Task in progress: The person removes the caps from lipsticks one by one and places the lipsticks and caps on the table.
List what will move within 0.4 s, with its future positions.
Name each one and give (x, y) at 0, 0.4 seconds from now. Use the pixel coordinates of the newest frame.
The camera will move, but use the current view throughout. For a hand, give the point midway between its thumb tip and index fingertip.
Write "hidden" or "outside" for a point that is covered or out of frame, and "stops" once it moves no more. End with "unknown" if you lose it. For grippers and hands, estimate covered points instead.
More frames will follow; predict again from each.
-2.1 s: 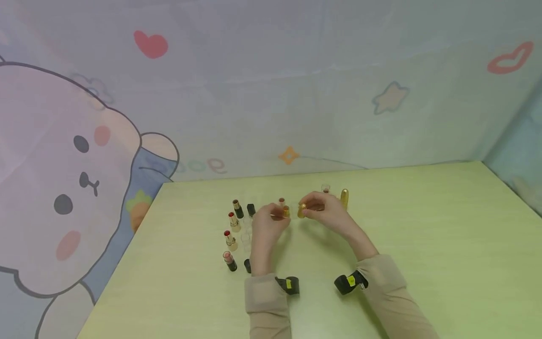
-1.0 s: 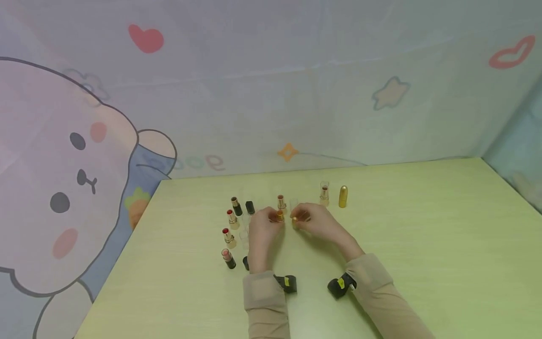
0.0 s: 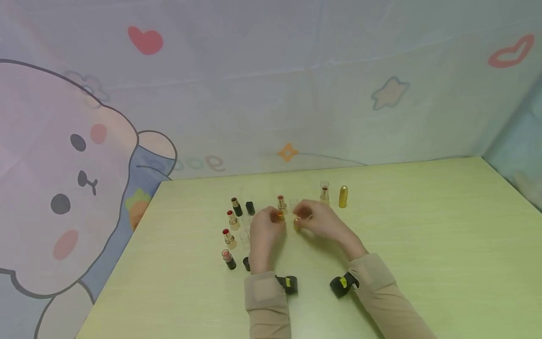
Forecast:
left hand: (289, 215) (288, 204)
right hand: (301, 214) (306, 200)

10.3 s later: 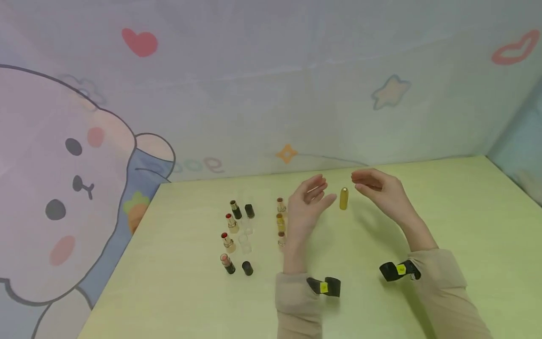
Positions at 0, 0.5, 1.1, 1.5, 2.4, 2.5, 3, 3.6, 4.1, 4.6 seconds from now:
gold lipstick cap: (344, 193) (344, 193) (344, 192) (344, 192) (347, 187) (347, 187) (346, 186) (348, 182) (353, 179) (353, 193)
left hand: (331, 184) (344, 191) (346, 196) (348, 198) (348, 194) (348, 194) (347, 196) (348, 197) (346, 197) (342, 202)
right hand: (354, 179) (347, 184) (344, 188) (344, 189) (345, 184) (345, 183) (345, 183) (348, 178) (353, 174) (352, 189)

